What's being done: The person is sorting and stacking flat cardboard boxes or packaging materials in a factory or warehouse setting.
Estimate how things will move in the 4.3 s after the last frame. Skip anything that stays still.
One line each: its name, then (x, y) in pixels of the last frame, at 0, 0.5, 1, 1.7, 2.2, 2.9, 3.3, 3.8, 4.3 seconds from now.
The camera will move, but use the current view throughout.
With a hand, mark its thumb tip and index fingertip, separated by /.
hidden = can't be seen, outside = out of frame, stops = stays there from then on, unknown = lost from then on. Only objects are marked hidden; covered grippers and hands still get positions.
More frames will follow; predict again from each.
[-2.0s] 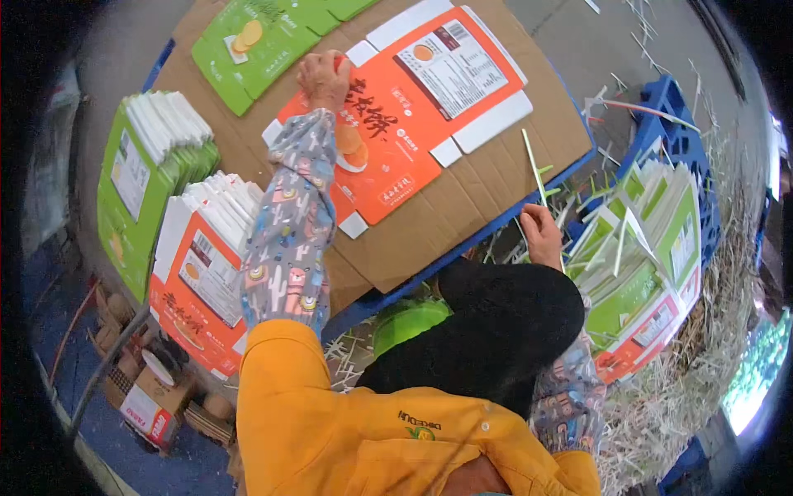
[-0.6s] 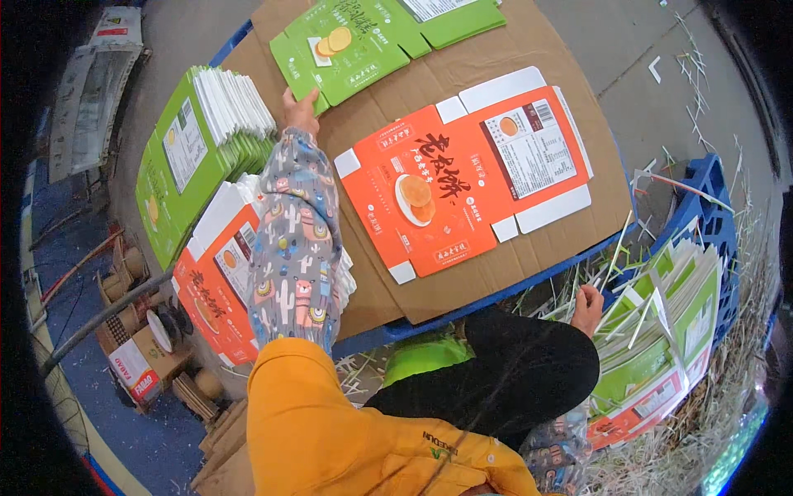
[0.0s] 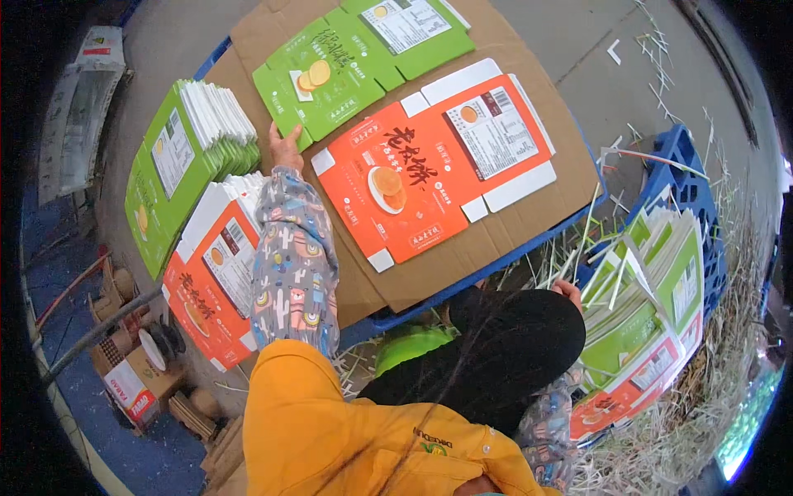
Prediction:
green flat carton blank: (357, 60) (341, 43) (411, 112) stops
orange flat carton blank: (634, 384) (634, 384) (620, 390) (613, 430) (610, 411) (618, 434) (627, 430) (611, 429) (599, 443)
bunch of white cardboard trim strips: hidden hidden (523, 429) (507, 390) (494, 371) (490, 391) (484, 430) (570, 441) hidden
bunch of green and white trim strips: hidden (596, 246) (606, 238) (664, 290) (668, 265) (669, 283) (683, 284) (673, 279) (660, 310)
left hand: (301, 125)/(282, 116) (291, 113)/(259, 110) (443, 116)/(437, 93) (569, 399)/(569, 393) (561, 386)/(560, 375) (576, 408)/(583, 396) (597, 391)/(601, 380) (581, 405)/(585, 393) (560, 426)/(565, 412)
right hand: (556, 288)/(559, 284) (531, 344)/(532, 337) (562, 433)/(563, 432) (548, 428)/(558, 424) (564, 446)/(559, 439) (563, 456)/(564, 447) (557, 468)/(552, 467) (572, 470)/(575, 474) (546, 457)/(553, 437)

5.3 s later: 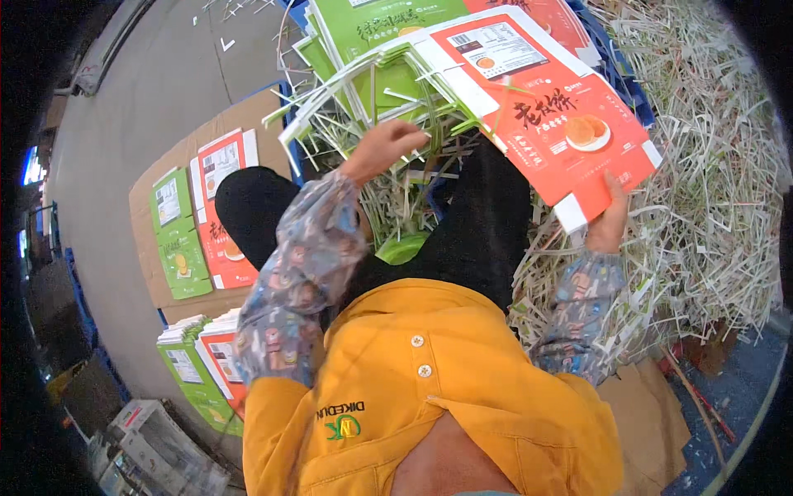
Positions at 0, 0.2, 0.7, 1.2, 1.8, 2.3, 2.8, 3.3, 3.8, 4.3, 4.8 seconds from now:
orange flat carton blank: (545, 105) (535, 113) (553, 113) (573, 120) (540, 94) (473, 107) (434, 121) (433, 132) (358, 114) (207, 130) outside
bunch of green and white trim strips: (353, 81) (371, 68) (348, 113) (413, 98) (299, 41) (326, 41) (323, 34) (312, 48) (538, 82) (684, 75) hidden
left hand: (427, 143)/(418, 132) (468, 126)/(468, 140) (310, 132)/(302, 131) (415, 110)/(399, 77) outside (342, 119)/(343, 119) (390, 153)/(398, 148) (386, 166)/(394, 160) (271, 123)/(277, 119) (118, 186)/(128, 168) outside
right hand: (609, 172)/(608, 161) (594, 182)/(596, 171) (642, 182)/(630, 170) (664, 195)/(651, 175) (632, 206)/(618, 182) (509, 186)/(503, 176) (538, 126)/(541, 123) (508, 107)/(506, 117) (585, 109)/(590, 114) (749, 214)/(747, 214) (696, 129)/(708, 120)

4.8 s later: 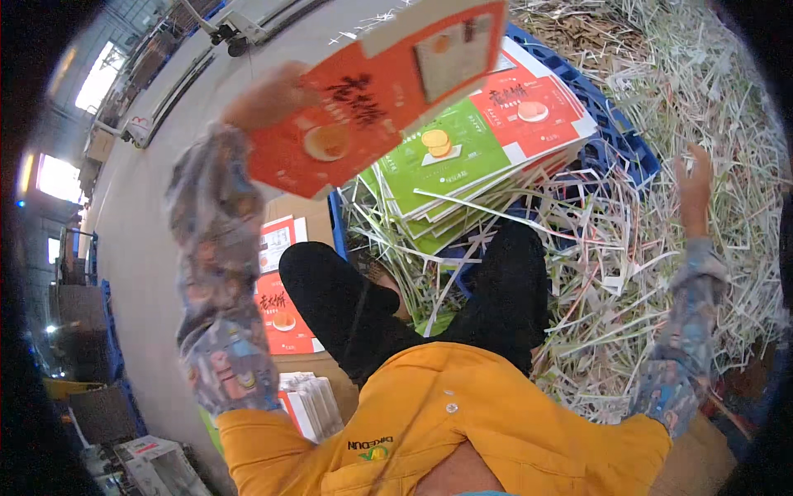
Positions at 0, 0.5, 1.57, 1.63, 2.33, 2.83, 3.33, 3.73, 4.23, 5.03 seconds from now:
orange flat carton blank: (378, 93) (455, 130) (227, 245) (251, 236) (286, 284) stops
green flat carton blank: (436, 143) (436, 143) (436, 143) (436, 143) (436, 143) (436, 143) (436, 143) (377, 150) (402, 139) (385, 175)
left hand: (327, 98)/(327, 90) (374, 139)/(353, 100) (253, 320)/(248, 317) (258, 326)/(255, 322) (308, 333)/(309, 341) (351, 195)/(352, 186) (416, 211)/(415, 205) (413, 204)/(411, 200) (426, 208)/(432, 202) (435, 196)/(438, 197)
right hand: (690, 168)/(700, 154) (475, 112)/(476, 95) (169, 171)/(146, 172) (186, 175)/(163, 174) (450, 201)/(452, 195) (483, 191)/(490, 181) (463, 218)/(462, 217) (472, 189)/(467, 193) (488, 166)/(488, 164) (499, 229)/(495, 223)

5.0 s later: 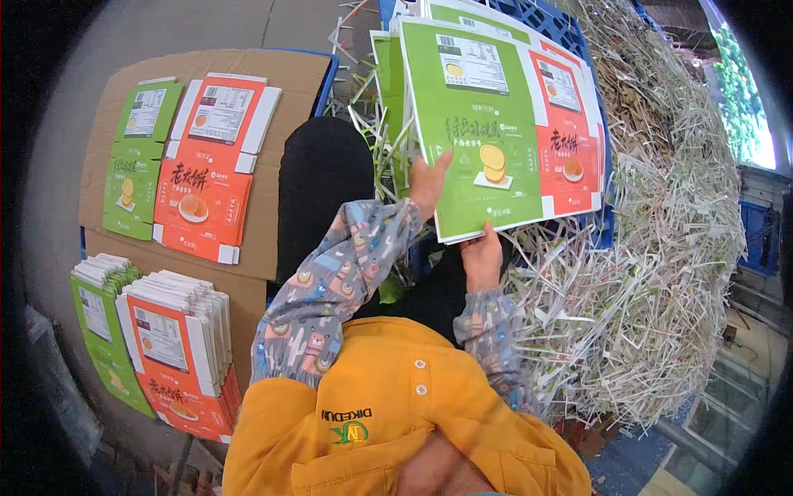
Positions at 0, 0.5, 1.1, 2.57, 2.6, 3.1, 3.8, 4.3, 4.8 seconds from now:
green flat carton blank: (475, 128) (495, 187) (494, 171) (508, 166) (506, 165) (507, 173) (508, 177) (507, 175) (515, 170)
orange flat carton blank: (565, 134) (567, 144) (569, 149) (588, 184) (586, 181) (582, 177) (585, 178) (583, 179) (586, 160)
left hand: (454, 157)/(449, 157) (410, 82)/(388, 64) (413, 144)/(399, 142) (465, 198)/(462, 186) (464, 199)/(462, 187) (460, 232)/(460, 231) (461, 249)/(460, 255) (452, 250)/(451, 260) (346, 196)/(339, 190)
right hand: (488, 222)/(484, 212) (523, 279)/(524, 268) (516, 267)/(513, 256) (540, 266)/(544, 265) (538, 264)/(546, 262) (517, 229)/(505, 214) (523, 225)/(517, 214) (519, 224)/(511, 214) (563, 238)/(556, 225)

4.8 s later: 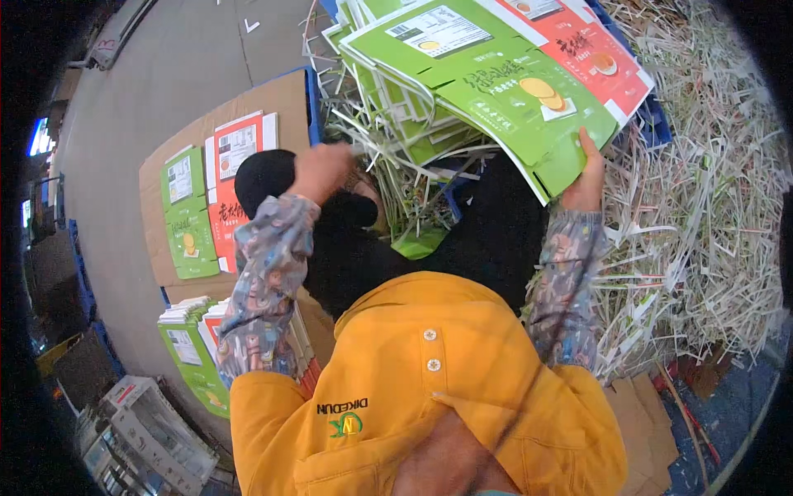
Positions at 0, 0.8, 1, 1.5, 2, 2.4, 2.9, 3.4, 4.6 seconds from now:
green flat carton blank: (489, 77) (490, 84) (483, 86) (485, 95) (493, 92) (488, 96) (490, 119) (495, 144) (454, 121)
orange flat carton blank: (580, 43) (579, 46) (575, 50) (567, 51) (575, 50) (568, 49) (569, 58) (563, 63) (556, 70)
left hand: (351, 170)/(344, 168) (398, 201)/(392, 196) (399, 113)/(402, 115) (404, 118)/(406, 116) (334, 87)/(314, 77) (356, 61)/(372, 68) (359, 67)/(361, 69) (319, 35)/(318, 40) (293, 85)/(297, 91)
right hand: (583, 130)/(573, 120) (568, 134)/(562, 126) (562, 139)/(554, 132) (569, 152)/(559, 145) (580, 153)/(568, 144) (574, 160)/(564, 151) (572, 188)/(566, 178) (590, 205)/(577, 195) (526, 204)/(516, 192)

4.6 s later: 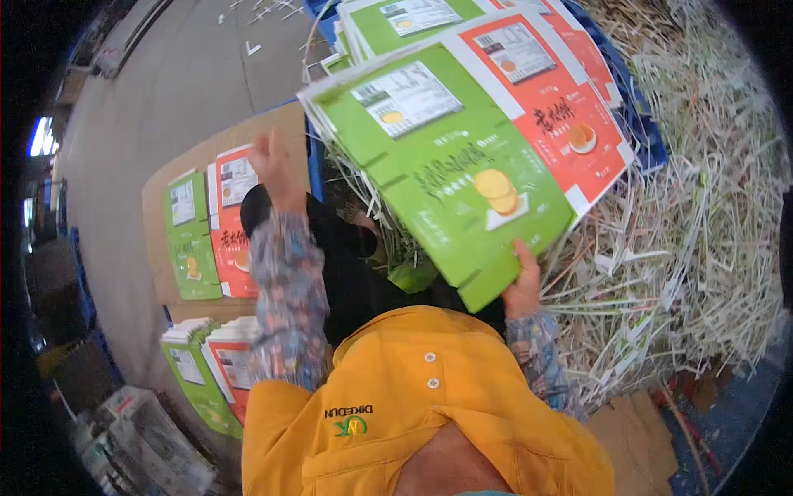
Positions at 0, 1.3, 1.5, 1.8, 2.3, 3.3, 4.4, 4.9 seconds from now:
green flat carton blank: (446, 161) (386, 136) (352, 137) (354, 135) (343, 136) (461, 53) (414, 74) (103, 221)
orange flat carton blank: (548, 102) (553, 81) (526, 91) (507, 99) (513, 90) (509, 126) stops
left hand: (287, 131)/(291, 135) (322, 186)/(327, 175) (281, 184)/(284, 168) (292, 183)/(296, 166) (262, 188)/(266, 170) (363, 81)/(371, 57) (351, 146)/(345, 127) (139, 296)/(135, 289)
right hand: (518, 243)/(508, 229) (583, 169)/(580, 160) (574, 164)/(572, 157) (568, 167)/(578, 162) (426, 91)/(427, 63) (520, 33)/outside (501, 28)/(519, 6) unknown

